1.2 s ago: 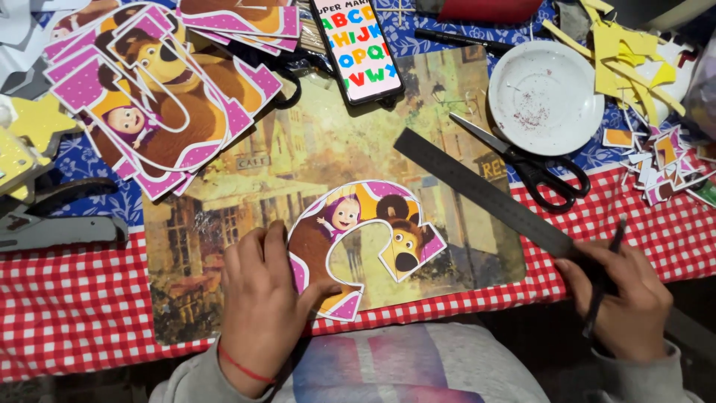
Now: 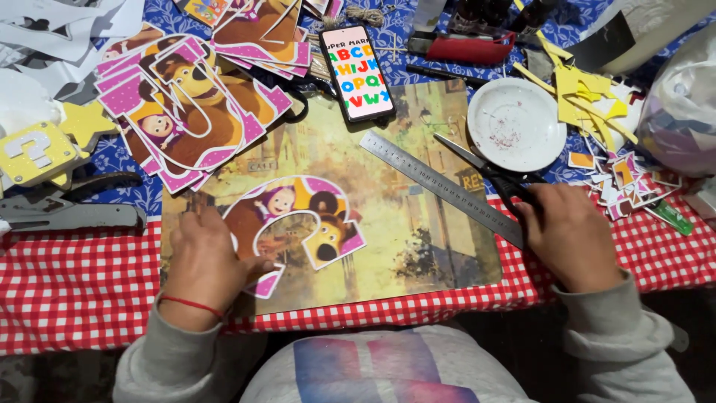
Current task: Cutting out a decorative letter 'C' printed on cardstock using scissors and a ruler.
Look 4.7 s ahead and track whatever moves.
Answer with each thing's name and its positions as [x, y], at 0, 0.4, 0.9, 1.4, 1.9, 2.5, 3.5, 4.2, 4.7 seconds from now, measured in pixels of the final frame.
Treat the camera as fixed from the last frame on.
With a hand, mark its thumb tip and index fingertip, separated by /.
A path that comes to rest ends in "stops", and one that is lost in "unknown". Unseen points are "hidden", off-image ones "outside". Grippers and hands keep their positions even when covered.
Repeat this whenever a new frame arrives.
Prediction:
cartoon-printed letter C: [274, 207] [261, 208] [278, 154] [309, 84] [270, 93] [244, 72] [268, 76] [263, 76] [260, 76]
black-handled scissors: [492, 176] [497, 176] [479, 167] [433, 113] [452, 110] [399, 172] [392, 170] stops
thin black craft knife: [509, 201] [524, 199] [543, 197] [564, 194] stops
left hand: [271, 265]/[217, 220] [240, 257]/[200, 218] [246, 213]/[233, 174] [299, 147]/[293, 112] [275, 153]/[278, 143] [257, 142]/[259, 131] [269, 144]/[272, 138] [266, 143]/[272, 138] [265, 141]/[268, 132]
right hand: [523, 206]/[537, 189] [527, 203]/[527, 180] [510, 205]/[506, 158] [427, 131]/[406, 115] [428, 142]/[420, 116] [396, 212]/[364, 174] [387, 214]/[370, 180] [381, 211]/[372, 185] [376, 215]/[373, 185]

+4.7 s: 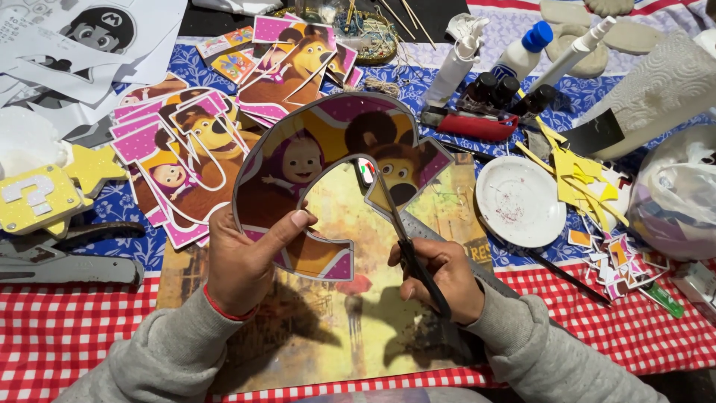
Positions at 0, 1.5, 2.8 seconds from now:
cartoon-printed letter C: [307, 159] [309, 160] [290, 150]
black-handled scissors: [405, 243] [408, 244] [438, 235]
small triangular cardstock scrap: hidden [363, 197] [324, 218]
left hand: [303, 218]/[306, 210] [303, 223]/[308, 215] [282, 214]/[284, 198]
right hand: [402, 296]/[393, 262] [398, 288]/[398, 271] [433, 277]/[412, 245]

